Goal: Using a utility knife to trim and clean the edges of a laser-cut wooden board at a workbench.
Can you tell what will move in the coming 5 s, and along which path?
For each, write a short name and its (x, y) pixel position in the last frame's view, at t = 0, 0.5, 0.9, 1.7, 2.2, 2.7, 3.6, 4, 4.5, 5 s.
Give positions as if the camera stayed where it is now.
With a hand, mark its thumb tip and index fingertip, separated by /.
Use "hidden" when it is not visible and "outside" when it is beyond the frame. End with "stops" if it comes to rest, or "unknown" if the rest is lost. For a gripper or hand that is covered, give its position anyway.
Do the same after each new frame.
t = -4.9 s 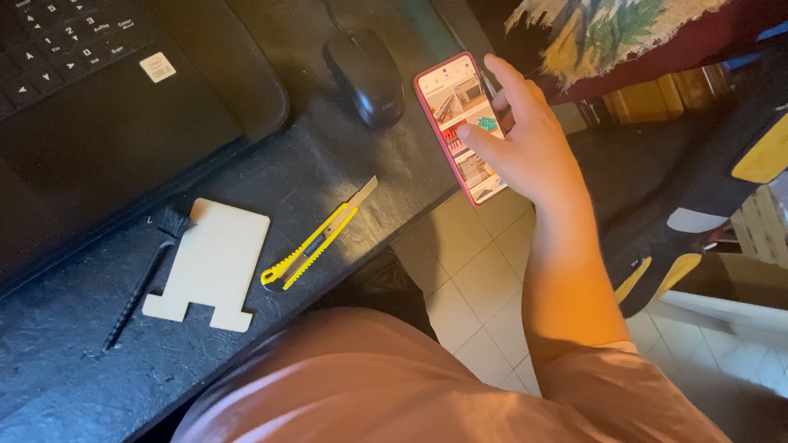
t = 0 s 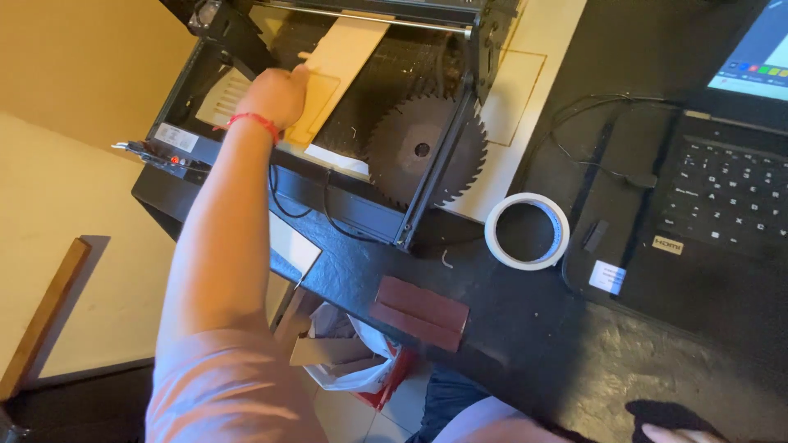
long laser-cut wooden board: (346, 53) (292, 133) (241, 277) (690, 411) outside outside outside outside outside outside
left hand: (296, 73)/(292, 94) (212, 183)/(217, 184) (123, 356)/(127, 392) outside outside outside outside outside outside (506, 405)/(513, 399)
right hand: outside/(669, 413) outside/(642, 432) outside outside outside outside outside outside outside outside

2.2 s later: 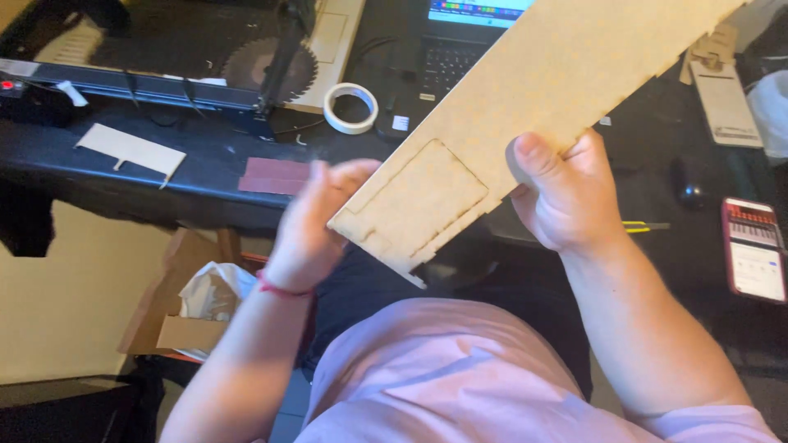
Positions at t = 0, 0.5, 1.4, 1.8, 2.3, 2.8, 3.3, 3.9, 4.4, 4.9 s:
long laser-cut wooden board: (566, 80) (588, 138) (585, 150) (575, 169) (537, 255) (509, 243) (522, 233) (543, 200) (520, 217) (527, 219)
yellow utility knife: (628, 226) (628, 226) (628, 226) (628, 226) (628, 226) hidden hidden (607, 217) (594, 268) (600, 272)
left hand: (329, 164)/(387, 164) (433, 202)/(415, 177) (396, 184)/(385, 168) (408, 229)/(405, 220) (386, 248)/(379, 242) (354, 218)/(360, 219) (419, 194)/(412, 179) (464, 189)/(471, 181) (459, 209)/(466, 209) (459, 210)/(472, 209)
right hand: (512, 132)/(504, 103) (487, 196)/(488, 181) (525, 175)/(512, 185) (520, 199)/(509, 195) (526, 278)/(515, 273) (501, 260)/(478, 265) (505, 237)/(484, 250) (599, 245)/(593, 223) (602, 274)/(595, 264) (604, 278)/(595, 269)

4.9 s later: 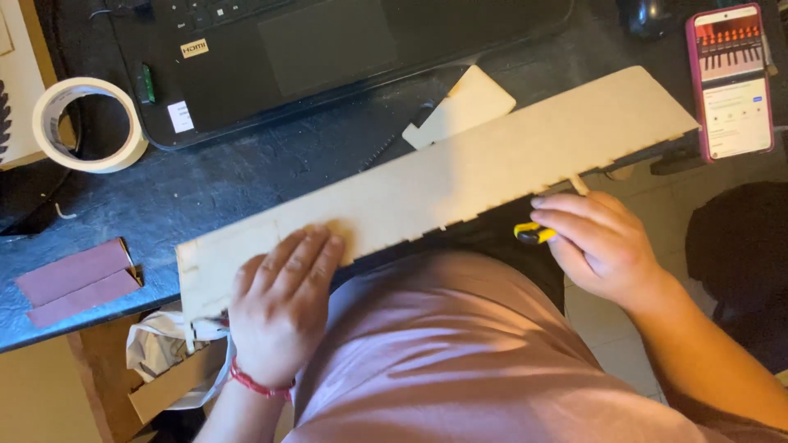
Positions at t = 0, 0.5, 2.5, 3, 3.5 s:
long laser-cut wooden board: (431, 187) (394, 147) stops
yellow utility knife: (542, 233) (523, 193) (651, 198) outside outside
left hand: (321, 259)/(341, 239) (414, 283)/(424, 268) (599, 12)/outside unknown
right hand: (550, 226)/(536, 219) (521, 199)/(509, 186) (628, 216)/(610, 207) (778, 126)/(770, 99) (787, 78)/(756, 36)

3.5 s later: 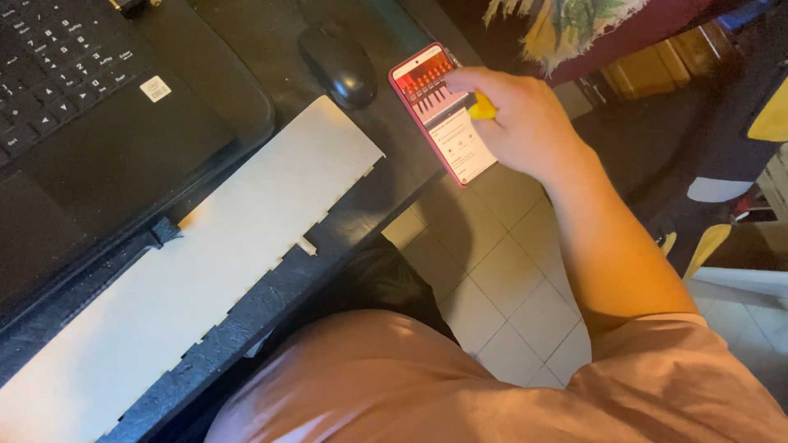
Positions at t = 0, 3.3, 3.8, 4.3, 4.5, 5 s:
long laser-cut wooden board: (166, 298) (166, 298) (166, 298) (191, 302) stops
yellow utility knife: (484, 108) (515, 179) (405, 247) (244, 346) outside outside
left hand: (121, 353)/(91, 322) outside outside outside outside outside
right hand: (483, 112)/(447, 83) (536, 171)/(510, 150) unknown

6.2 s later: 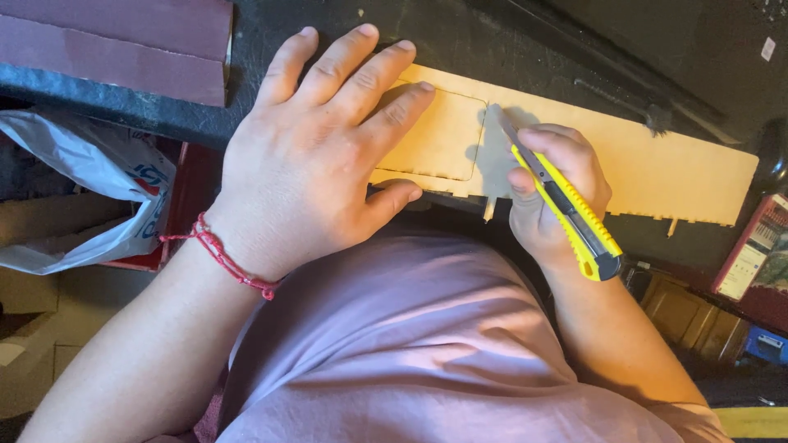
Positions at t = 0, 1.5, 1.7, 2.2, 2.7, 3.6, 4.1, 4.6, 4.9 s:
yellow utility knife: (560, 201) (557, 209) (558, 209) (566, 202) (558, 204) (553, 233) (552, 263) (575, 257) (567, 246)
left hand: (419, 195)/(426, 90) (418, 193)/(422, 88) (417, 193)/(421, 88) (423, 199)/(420, 74) (423, 198)/(422, 73) (425, 197)/(420, 72) (426, 198)/(424, 72) (427, 199)/(427, 73) unknown
right hand: (515, 178)/(530, 136) (508, 183)/(527, 140) (509, 182)/(526, 141) (517, 179)/(529, 136) (507, 180)/(524, 136) (505, 212)/(518, 169) (500, 242)/(513, 200) (527, 233)/(535, 197) (520, 220)/(525, 185)

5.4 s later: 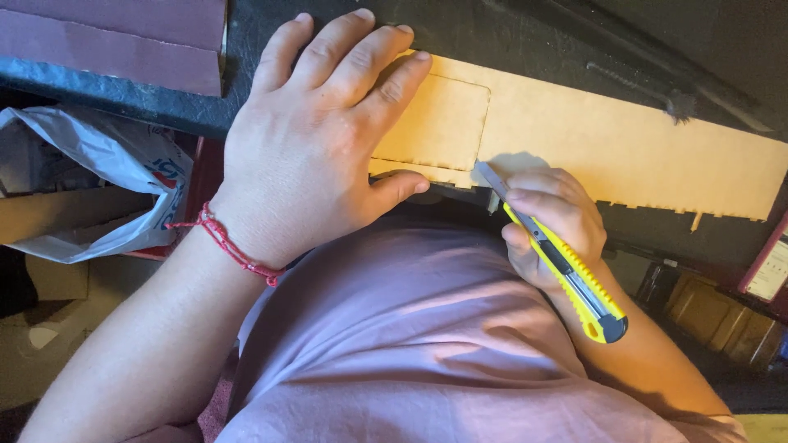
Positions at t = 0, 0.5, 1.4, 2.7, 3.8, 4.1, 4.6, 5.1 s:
long laser-cut wooden board: (581, 145) (581, 146) (600, 143) hidden (631, 144) (624, 144) (556, 130) (526, 117)
yellow utility knife: (558, 258) (591, 226) (619, 154) (616, 183) (625, 143) (536, 50) (468, 123) (457, 145)
left hand: (424, 191)/(423, 58) (424, 192)/(423, 59) (449, 187)/(432, 59) unknown
right hand: (512, 234)/(518, 196) (552, 211)/(552, 180) (524, 160)/(525, 160) (517, 165)/(523, 174) (574, 134)/(560, 109) (467, 58)/(452, 35) (400, 77)/(411, 61) (381, 78)/(395, 65)

